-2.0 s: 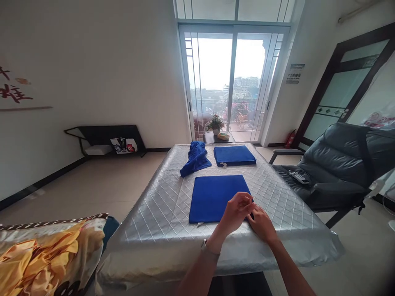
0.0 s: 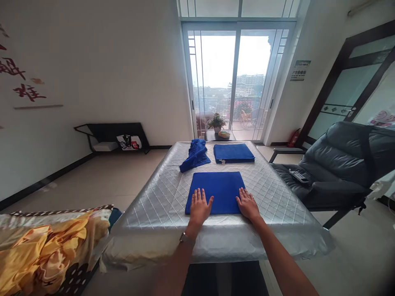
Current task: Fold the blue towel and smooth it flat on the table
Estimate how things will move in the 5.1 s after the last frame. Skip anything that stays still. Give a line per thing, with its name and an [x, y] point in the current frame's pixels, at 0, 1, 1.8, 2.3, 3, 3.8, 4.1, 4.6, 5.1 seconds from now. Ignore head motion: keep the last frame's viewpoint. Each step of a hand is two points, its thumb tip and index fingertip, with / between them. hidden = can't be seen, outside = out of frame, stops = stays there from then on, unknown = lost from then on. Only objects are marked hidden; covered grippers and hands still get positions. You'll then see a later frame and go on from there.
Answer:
left hand: [213, 197]/[202, 190] [203, 197]/[195, 189] [203, 198]/[194, 190] [203, 199]/[194, 190] [235, 190]/[230, 183] [203, 187]/[194, 182] [202, 188]/[195, 182] [201, 188]/[194, 182] [234, 187]/[230, 179]
right hand: [237, 198]/[240, 189] [238, 199]/[240, 190] [236, 191]/[238, 184] [236, 192]/[238, 184] [237, 192]/[238, 184] [236, 188]/[238, 182] [233, 178]/[236, 173] stops

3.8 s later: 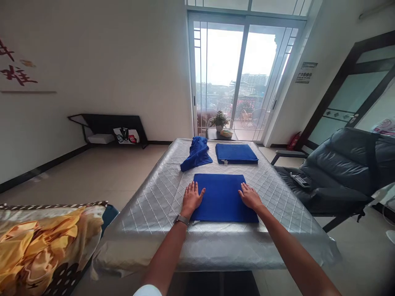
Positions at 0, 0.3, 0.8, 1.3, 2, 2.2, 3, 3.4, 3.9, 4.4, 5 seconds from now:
left hand: [204, 189]/[195, 183] [204, 189]/[196, 182] [203, 189]/[195, 183] [238, 190]/[234, 182] [208, 178]/[201, 173] stops
right hand: [239, 191]/[241, 184] [236, 180]/[239, 175] stops

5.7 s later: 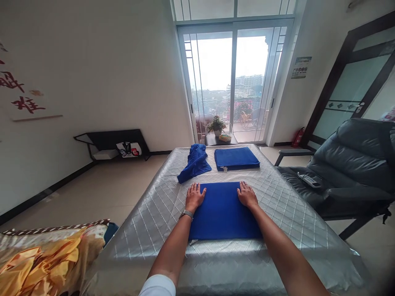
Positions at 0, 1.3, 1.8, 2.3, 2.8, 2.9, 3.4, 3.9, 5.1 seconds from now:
left hand: [205, 189]/[199, 183] [205, 188]/[199, 183] [221, 186]/[216, 182] [232, 190]/[227, 184] [204, 190]/[197, 185] [204, 190]/[197, 185] [204, 190]/[197, 185] [246, 200]/[240, 192] [213, 207]/[206, 197]
right hand: [238, 189]/[241, 182] [238, 189]/[240, 182] [238, 189]/[241, 182] [238, 189]/[240, 182] [238, 189]/[241, 182] [239, 189]/[240, 181] [238, 198]/[240, 189] [239, 199]/[239, 190] [243, 216]/[244, 204]

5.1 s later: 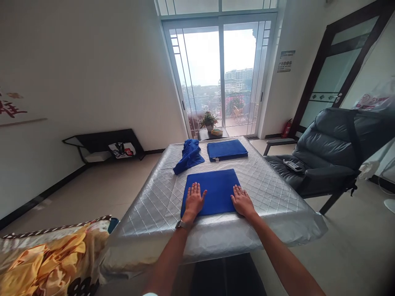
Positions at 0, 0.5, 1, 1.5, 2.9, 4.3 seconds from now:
left hand: [207, 190]/[200, 183] [229, 198]/[226, 189] [200, 204]/[192, 196] [200, 204]/[192, 196] [233, 192]/[230, 185] [199, 196]/[191, 189]
right hand: [232, 195]/[234, 187] [232, 196]/[234, 187] [233, 196]/[234, 187] [233, 196]/[235, 187] [232, 190]/[233, 183] [228, 180]/[231, 174]

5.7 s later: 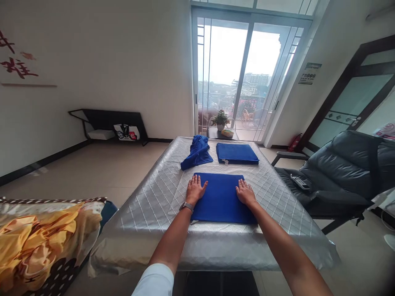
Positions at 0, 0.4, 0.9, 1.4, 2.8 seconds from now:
left hand: [207, 182]/[199, 176] [206, 182]/[198, 176] [209, 182]/[203, 176] [246, 181]/[243, 176] [205, 178]/[199, 173]
right hand: [237, 188]/[240, 181] [235, 179]/[238, 174] unknown

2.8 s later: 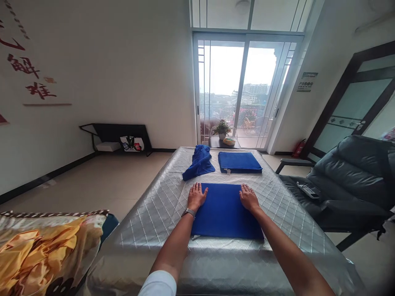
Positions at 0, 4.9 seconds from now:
folded blue towel: [225, 209] [236, 218]
left hand: [206, 188]/[200, 183] [204, 237]/[207, 248]

